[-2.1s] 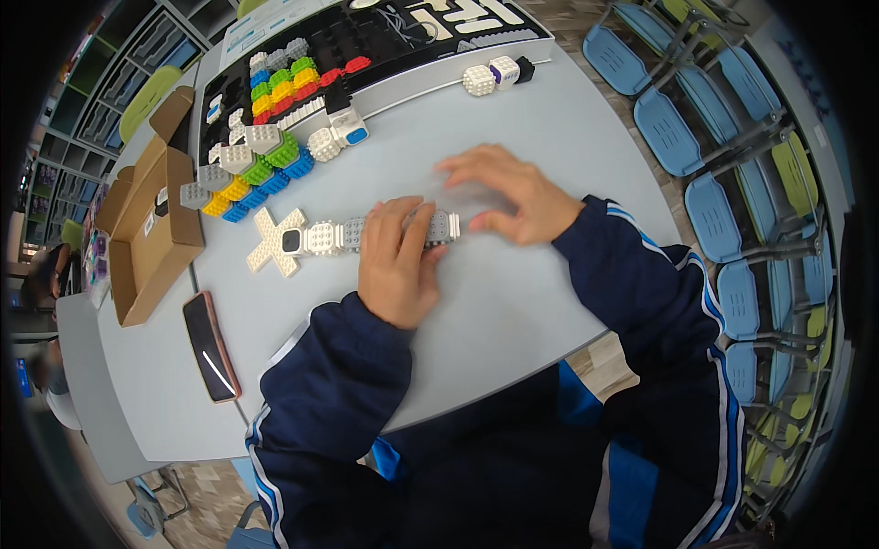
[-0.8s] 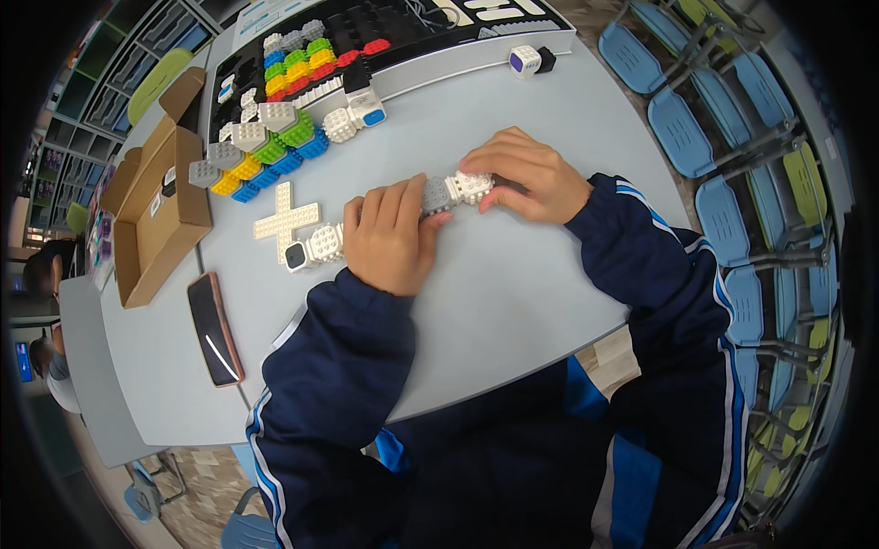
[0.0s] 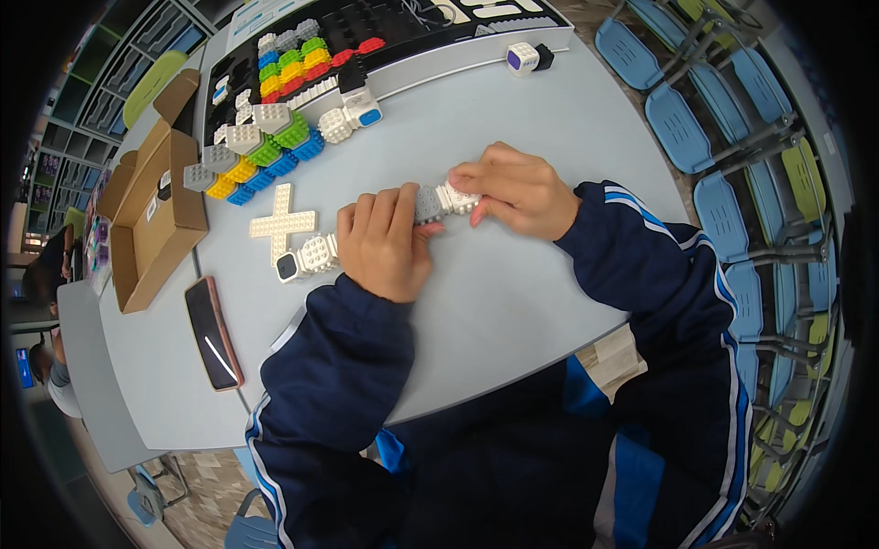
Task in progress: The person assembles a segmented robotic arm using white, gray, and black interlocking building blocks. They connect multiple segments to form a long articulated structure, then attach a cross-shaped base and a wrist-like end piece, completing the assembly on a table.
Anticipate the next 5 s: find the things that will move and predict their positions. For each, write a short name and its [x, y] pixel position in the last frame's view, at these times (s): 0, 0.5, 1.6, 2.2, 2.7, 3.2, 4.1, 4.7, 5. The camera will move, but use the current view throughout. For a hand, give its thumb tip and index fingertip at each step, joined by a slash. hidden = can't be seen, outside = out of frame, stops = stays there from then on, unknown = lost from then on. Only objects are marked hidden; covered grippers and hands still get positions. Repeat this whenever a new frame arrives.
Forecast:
long white and gray block chain: [378, 225] [372, 226] [390, 224] [375, 224] [360, 222] [366, 217] [352, 236] stops
white studded block: [461, 196] [463, 197] [491, 214] [475, 199] [456, 170] [464, 183] [451, 207] [444, 203] [442, 211]
black wedge block: [543, 56] [543, 56] [543, 56] [543, 56] [543, 56] [543, 56] [546, 66] [495, 161] [481, 188]
small white connector plate: hidden hidden hidden [413, 23] [492, 152] [464, 167] stops
small white connector plate: hidden hidden hidden [406, 24] [499, 151] [477, 154] stops
small white connector plate: hidden hidden hidden [406, 25] [507, 154] [495, 138] [485, 139] stops
left hand: [425, 221]/[415, 185] [420, 224]/[414, 184] [466, 240]/[461, 187] [450, 225]/[442, 175] [475, 196]/[441, 143] [474, 180]/[447, 171] [472, 219]/[434, 180] [437, 223]/[430, 183] [430, 230]/[430, 191]
right hand: [475, 216]/[462, 183] [475, 221]/[456, 182] [377, 61]/[350, 79] [443, 43]/[417, 17] [505, 168]/[496, 136] [501, 171]/[488, 137] [541, 79]/[542, 54] [495, 158]/[492, 148] [493, 196]/[480, 175]

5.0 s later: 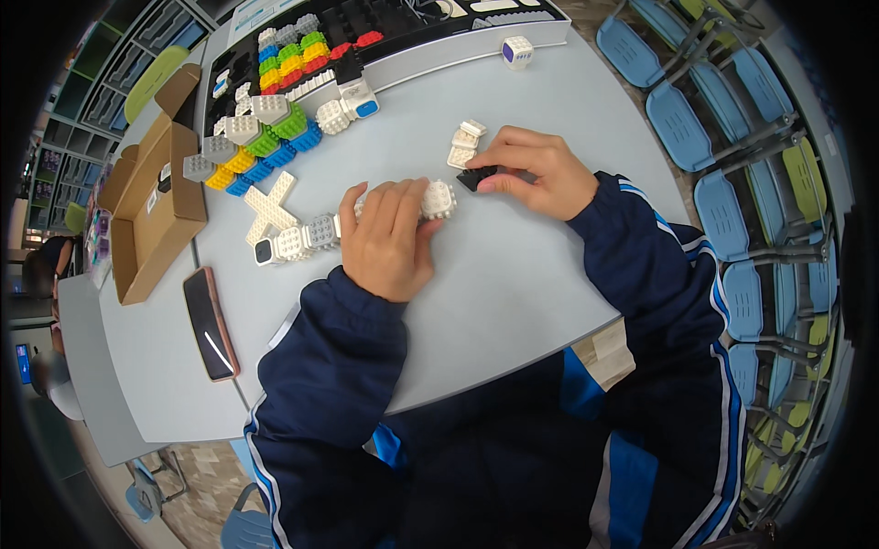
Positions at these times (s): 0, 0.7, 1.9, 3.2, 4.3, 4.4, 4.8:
long white and gray block chain: [343, 226] [344, 230] [342, 245] [359, 247] [336, 246] stops
white studded block: [437, 199] [441, 201] [438, 218] [437, 242] [410, 212] stops
black wedge block: [475, 177] [475, 180] [475, 180] [475, 180] [464, 195] [456, 190] [453, 203]
small white connector plate: [460, 158] [454, 158] [458, 215] [459, 243] [431, 206] stops
left hand: [426, 220]/[426, 181] [443, 225]/[426, 180] [436, 233]/[422, 191] [424, 258]/[388, 195] [395, 238]/[391, 193] [396, 238]/[392, 193] [407, 241]/[399, 194]
right hand: [489, 187]/[476, 166] [469, 155]/[444, 143] [476, 211]/[452, 194] [463, 262]/[452, 237] [466, 193]/[448, 175] [464, 206]/[446, 177] [466, 222]/[440, 189]

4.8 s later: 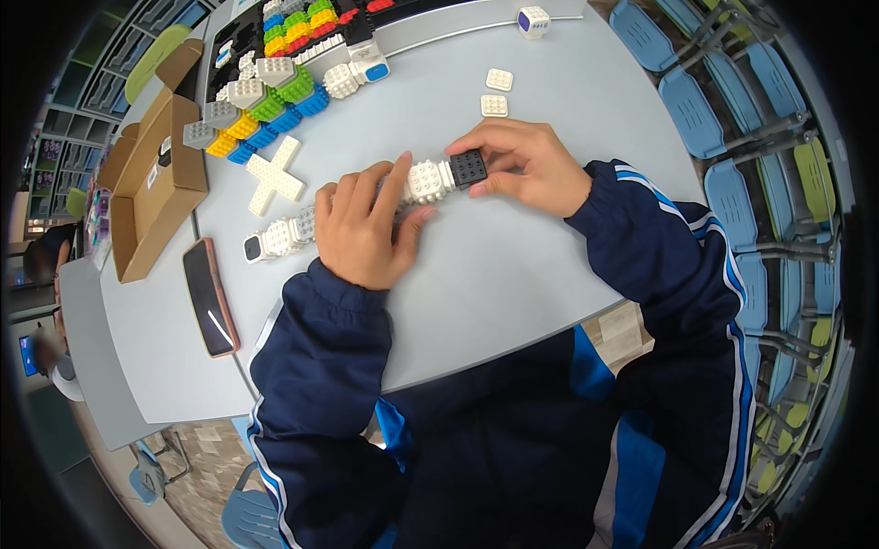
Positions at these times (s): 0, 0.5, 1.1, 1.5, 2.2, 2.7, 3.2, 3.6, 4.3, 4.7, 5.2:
white studded block: [426, 180] [429, 187] [432, 190] [437, 182] [446, 181] [447, 180] [446, 180] [445, 181] [448, 178] [449, 180] [438, 186]
white cube with purple face: [533, 21] [533, 21] [533, 21] [532, 23] [534, 27] [513, 60] [496, 91] [497, 91] [492, 94] [499, 86] [479, 178]
small white connector plate: [494, 106] [494, 106] [494, 106] [494, 106] [494, 106] [494, 106] [494, 106] [494, 106] [492, 114] [497, 112] [481, 218]
left hand: [417, 208]/[410, 157] [425, 206]/[413, 168] [424, 213]/[415, 170] [433, 210]/[426, 153] [456, 198]/[443, 152] [456, 196]/[443, 151] [456, 195]/[445, 152] [455, 196]/[442, 151] [457, 193]/[443, 151] [457, 194]/[444, 151] [490, 220]/[442, 132]
right hand: [479, 189]/[452, 154] [489, 175]/[458, 161] [497, 153]/[489, 123] [536, 35]/[531, 11] [555, 25]/[529, 10] [524, 59]/[512, 49] [503, 106]/[501, 79] [504, 112]/[499, 82] [495, 113]/[498, 86] [514, 88]/[498, 83] [498, 183]/[460, 147]

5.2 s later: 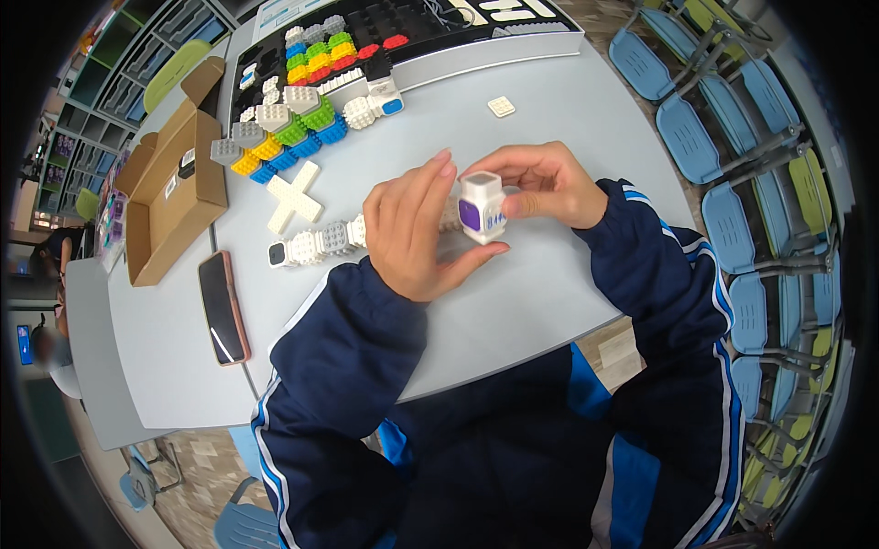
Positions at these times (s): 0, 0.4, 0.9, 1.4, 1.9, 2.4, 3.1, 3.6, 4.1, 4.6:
white cube with purple face: [482, 206] [486, 245] [483, 231] [485, 250] [481, 234] [478, 216] [478, 188] [483, 177] stops
left hand: [492, 244]/[451, 164] [508, 266]/[472, 199] [497, 257]/[470, 189] [489, 262]/[469, 218] [482, 253]/[465, 203] [479, 245]/[457, 184] [474, 225]/[456, 163] [472, 218]/[441, 154] [472, 214]/[441, 155] [469, 215]/[447, 159]
right hand: [499, 210]/[466, 178] [502, 246]/[470, 210] [503, 249]/[474, 201] [504, 270]/[478, 221] [494, 265]/[469, 201] [492, 256]/[467, 180] [483, 216]/[466, 162] [492, 201]/[475, 152] [490, 200]/[474, 155] [501, 165]/[470, 155]

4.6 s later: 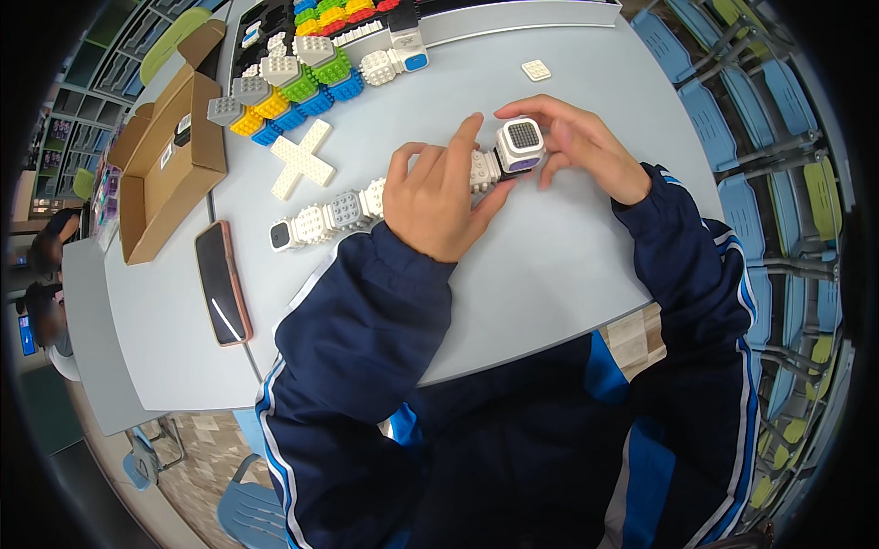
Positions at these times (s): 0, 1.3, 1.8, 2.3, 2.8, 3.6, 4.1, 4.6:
black wedge block: [504, 170] [519, 174] [515, 177] [514, 187] [518, 195] [511, 180] [512, 185] hidden
white cube with purple face: [519, 144] [529, 212] [527, 219] [526, 237] [528, 244] [522, 225] [522, 232] [528, 226]
small white connector plate: hidden [523, 186] [522, 191] [522, 207] [527, 213] [518, 194] [519, 200] hidden
left hand: [500, 184]/[482, 121] [479, 197]/[504, 165] [476, 199]/[502, 172] [476, 204]/[499, 186] [477, 203]/[500, 195] [477, 193]/[497, 179] [483, 198]/[494, 182] [486, 197]/[510, 187]
right hand: [547, 131]/[506, 118] [514, 257]/[489, 169] [514, 268]/[488, 171] [514, 283]/[490, 157] [509, 272]/[496, 166] [509, 268]/[485, 155] stops

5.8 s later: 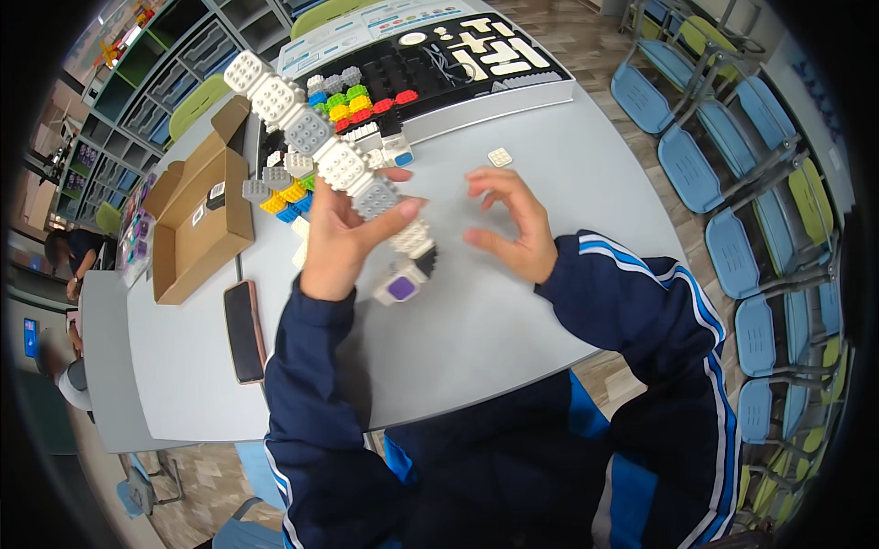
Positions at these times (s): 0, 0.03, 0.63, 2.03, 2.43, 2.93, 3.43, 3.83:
long white and gray block chain: [342, 166] [337, 160] [342, 165] [402, 175] [400, 174] [404, 188] [414, 194] [414, 200]
white studded block: [411, 239] [401, 231] [365, 249] [420, 254] [416, 254] [409, 269] [423, 270] [428, 275]
black wedge block: [426, 261] [416, 255] [366, 273] [421, 280] [418, 279] [405, 297] [425, 303] [429, 310]
white cube with purple face: [401, 285] [390, 280] [338, 278] [390, 291] [386, 288] [376, 298] [396, 307] [397, 317]
short white, blue and black block assembly: [396, 151] [396, 151] [404, 147] [460, 236] [455, 231] [467, 241] [485, 245] [485, 245]
left hand: [409, 206]/[376, 160] [398, 204]/[365, 156] [378, 227]/[349, 153] [433, 230]/[404, 169] [429, 232]/[404, 168] [415, 243]/[415, 184] [412, 236]/[431, 198] [421, 237]/[431, 202]
right hand: [462, 256]/[466, 189] [459, 234]/[467, 173] [395, 149]/[408, 110] [447, 223]/[432, 193] [449, 223]/[437, 184] [480, 228]/[448, 219] [507, 153]/[494, 133] [503, 169]/[505, 147]

